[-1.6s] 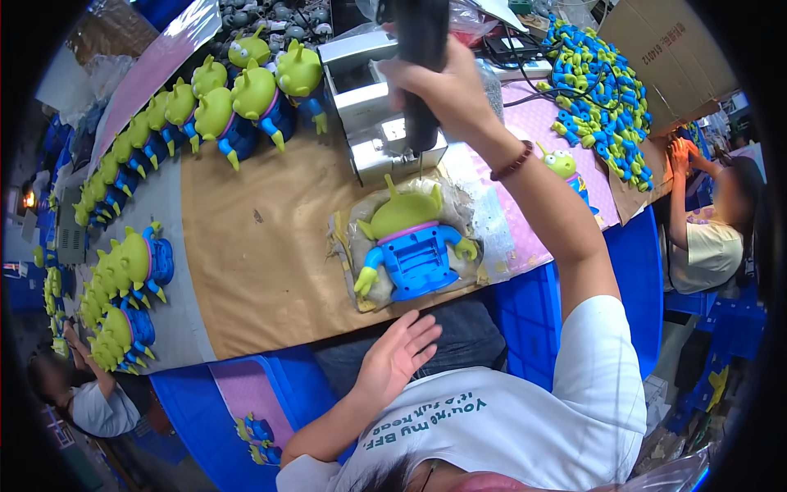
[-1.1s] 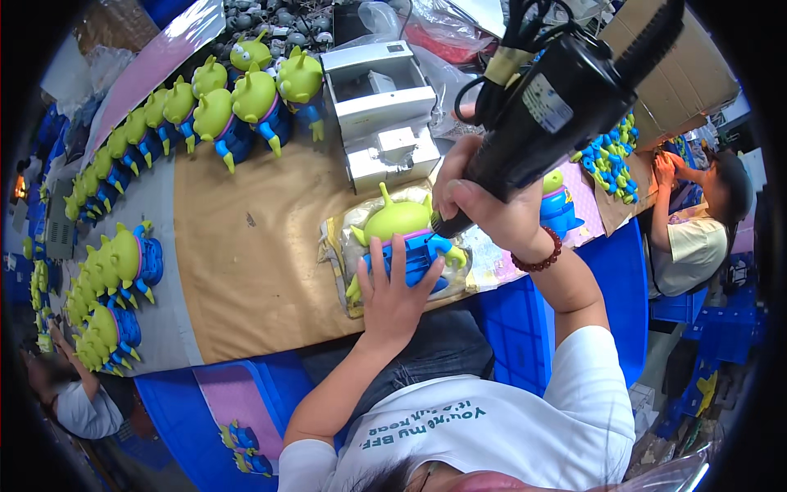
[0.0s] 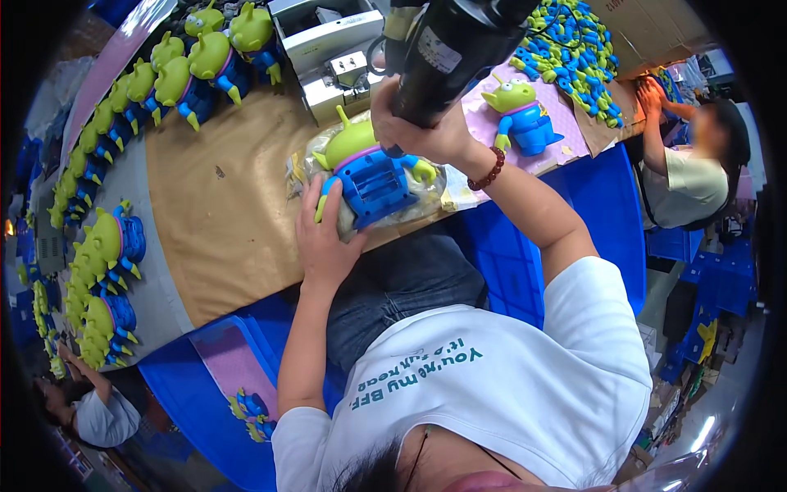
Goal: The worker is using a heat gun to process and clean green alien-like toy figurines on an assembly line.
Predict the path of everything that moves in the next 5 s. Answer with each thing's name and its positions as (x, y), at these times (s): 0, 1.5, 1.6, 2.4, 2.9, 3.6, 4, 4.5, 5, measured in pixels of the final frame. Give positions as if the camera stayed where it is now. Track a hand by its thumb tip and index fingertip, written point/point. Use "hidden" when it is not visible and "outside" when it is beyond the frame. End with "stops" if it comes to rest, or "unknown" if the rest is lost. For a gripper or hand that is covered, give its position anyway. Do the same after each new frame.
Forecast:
black electric screwdriver: (443, 61) (529, 4) outside (491, 34) outside outside (451, 16) (504, 37) outside
green and blue alien figurine: (366, 170) (366, 170) (366, 170) (366, 170) (366, 170) (366, 170) (366, 170) (373, 163) (352, 155)
left hand: (366, 226)/(340, 182) (388, 215)/(379, 185) (388, 216)/(379, 185) (387, 215)/(379, 187) (384, 219)/(377, 187) (384, 218)/(383, 190) (388, 220)/(386, 195) (390, 215)/(379, 190) (371, 209)/(326, 177)
right hand: (374, 139)/(376, 118) (506, 54)/(423, 2) (470, 58)/outside (439, 92)/(413, 35) outside (430, 91)/(403, 23) (418, 96)/(381, 31) outside/(491, 6) outside

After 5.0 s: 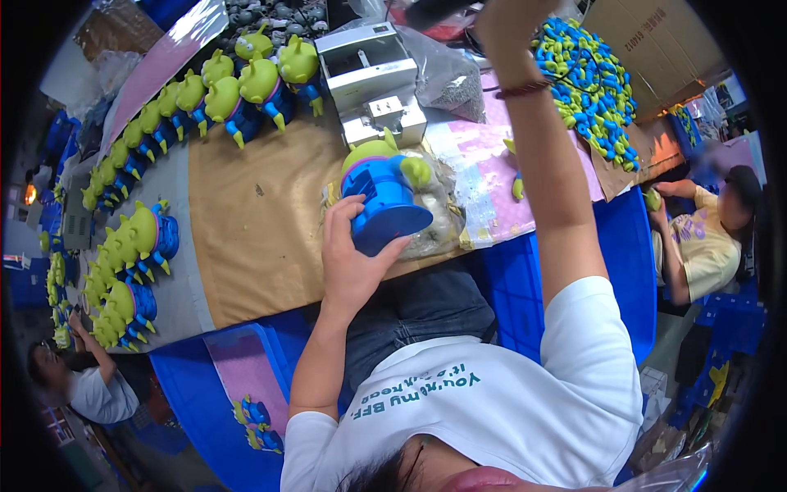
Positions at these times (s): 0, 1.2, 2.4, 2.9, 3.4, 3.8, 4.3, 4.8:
black electric screwdriver: (449, 7) (461, 118) stops
green and blue alien figurine: (381, 191) (266, 239) (263, 240) (263, 239) (263, 237) (263, 237) (263, 240) (262, 244)
left hand: (394, 240)/(357, 208) (252, 274)/(275, 231) (279, 264)/(273, 211) (279, 265)/(275, 210) (278, 264)/(276, 210) (272, 264)/(271, 210) (272, 268)/(275, 213) (272, 269)/(279, 218)
right hand: outside (343, 286)/(321, 252) (310, 263)/(291, 241) (312, 262)/(293, 240) (311, 264)/(295, 239) (312, 262)/(290, 239) (311, 248)/(285, 240) (312, 254)/(288, 249)

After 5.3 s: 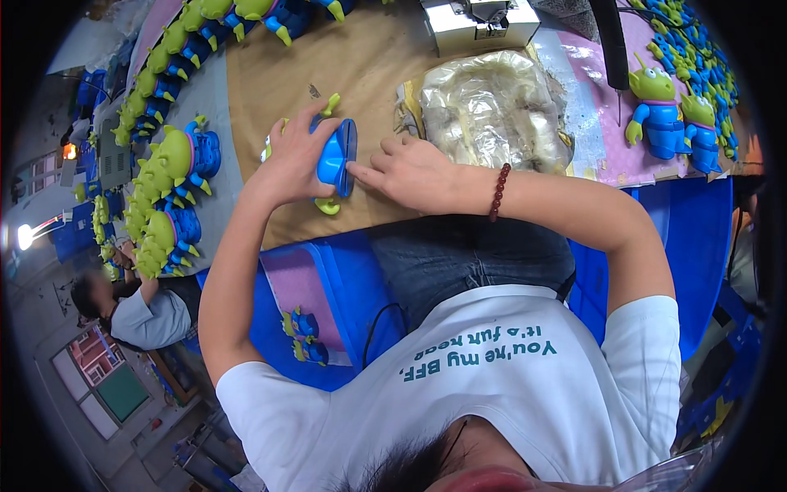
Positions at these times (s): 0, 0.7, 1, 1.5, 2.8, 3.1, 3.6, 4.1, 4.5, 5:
green and blue alien figurine: (316, 156) (315, 154) (314, 153) (310, 154) (315, 157) (314, 155) (315, 156) (314, 157) (313, 160) (330, 183)
left hand: (328, 184)/(339, 122) (326, 182)/(334, 119) (324, 182)/(329, 119) (321, 186)/(325, 117) (323, 187)/(338, 123) (325, 185)/(337, 120) (325, 184)/(340, 121) (326, 190)/(339, 124) (329, 188)/(336, 127) (354, 210)/(334, 145)
right hand: (386, 187)/(358, 163) (382, 183)/(352, 158) (377, 180)/(346, 157) (377, 166)/(342, 158) (374, 176)/(347, 163) (384, 182)/(346, 160) (385, 181)/(351, 163) (397, 196)/(380, 180) (360, 186)/(362, 134) (350, 210)/(349, 151)

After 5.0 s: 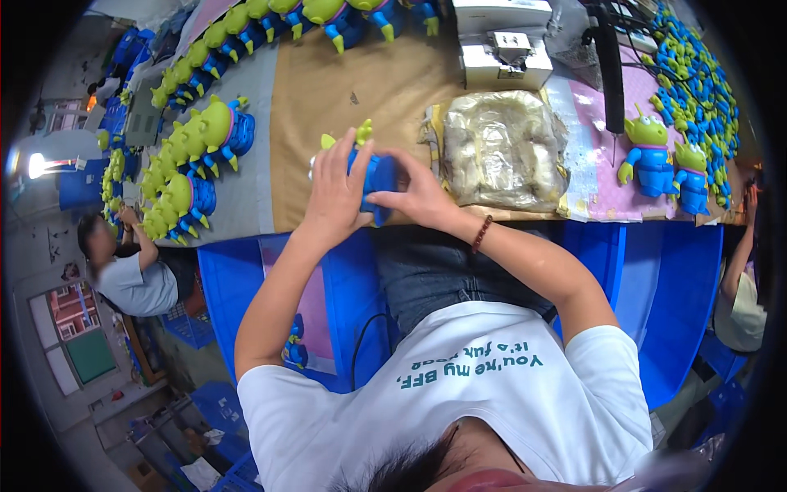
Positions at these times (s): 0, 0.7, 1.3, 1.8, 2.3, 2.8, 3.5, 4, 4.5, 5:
black electric screwdriver: (609, 64) (609, 64) (609, 64) (609, 64) (608, 59) outside (580, 11) (509, 41) (484, 37) (561, 51)
green and blue alien figurine: (354, 178) (343, 189) (434, 148) (504, 141) stops
left hand: (370, 207)/(368, 143) (354, 220)/(336, 158) (439, 186)/(434, 122) (493, 217)/(506, 168) (514, 196)/(529, 170) (518, 197)/(530, 170) (514, 197)/(528, 175) (522, 199)/(525, 172) (526, 210)/(520, 182) (501, 158)/(480, 147)
right hand: (369, 203)/(376, 153) (364, 215)/(365, 158) (467, 202)/(466, 149) (506, 212)/(494, 195) (608, 68)/(619, 53) outside outside (500, 65)/(492, 18) (492, 67)/(518, 60) (586, 83)/(588, 66)

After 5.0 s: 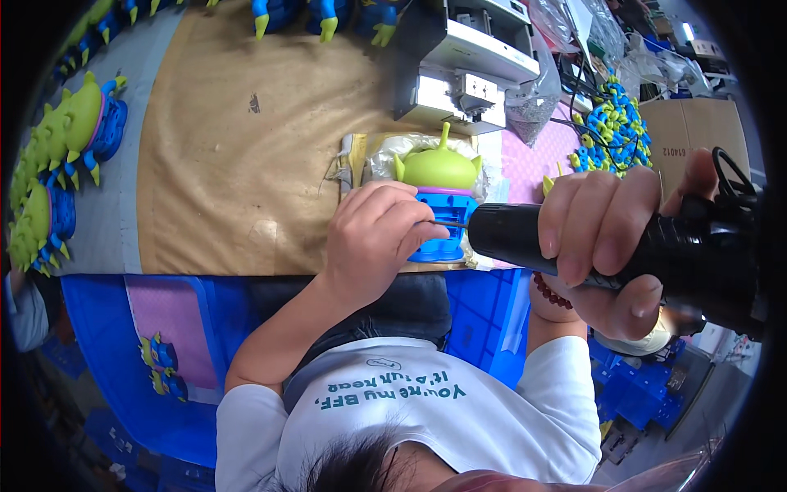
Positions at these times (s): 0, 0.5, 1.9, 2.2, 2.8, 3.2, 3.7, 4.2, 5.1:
black electric screwdriver: (639, 252) (636, 266) (496, 171) (568, 207) (521, 222) (523, 203) (527, 205) (677, 212) (538, 70)
left hand: (443, 235)/(423, 220) (440, 243)/(416, 224) (405, 233)/(397, 188) (405, 228)/(393, 186) (402, 230)/(397, 189) (404, 233)/(399, 193) (401, 234)/(398, 194) (392, 240)/(379, 227) (419, 249)/(453, 228)
right hand: (649, 312)/(634, 248) (643, 323)/(630, 258) (485, 262)/(520, 190) (653, 317)/(620, 117) (595, 282)/(573, 242) (576, 262)/(553, 274) (582, 263)/(562, 262) (747, 320)/(737, 187) (522, 34)/(531, 11)

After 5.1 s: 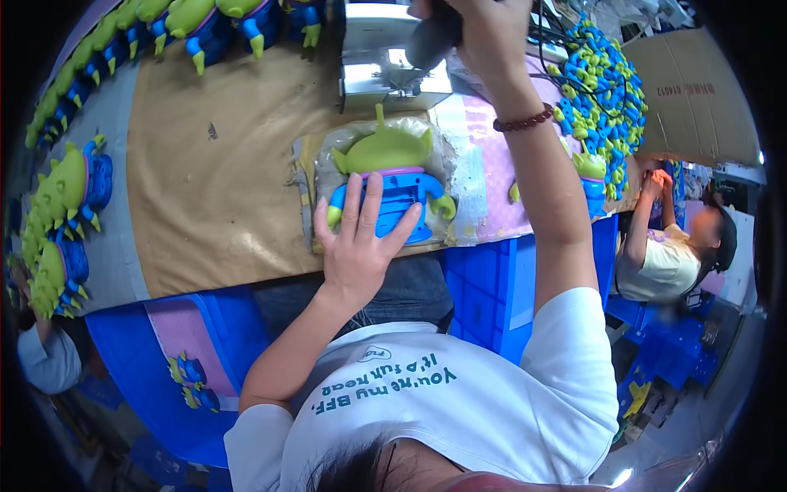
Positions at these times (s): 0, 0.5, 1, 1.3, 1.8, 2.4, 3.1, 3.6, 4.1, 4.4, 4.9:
black electric screwdriver: (443, 22) (614, 122) (584, 155) (551, 170) (556, 166) (562, 183) outside outside (602, 124) (598, 225) (566, 282)
left hand: (389, 235)/(415, 208) (384, 233)/(409, 213) (391, 233)/(414, 210) (365, 240)/(383, 195) (362, 240)/(383, 197) (364, 239)/(375, 200) (353, 240)/(327, 199) (352, 237)/(327, 196) (364, 236)/(328, 196) stops
right hand: outside (556, 122)/(549, 39) (485, 166)/(504, 81) (448, 183)/(450, 155) (450, 201)/(448, 158) (445, 211)/(471, 159) (388, 8)/(401, 6) outside (527, 130)/(529, 53) (500, 245)/(541, 127) (468, 290)/(503, 239)

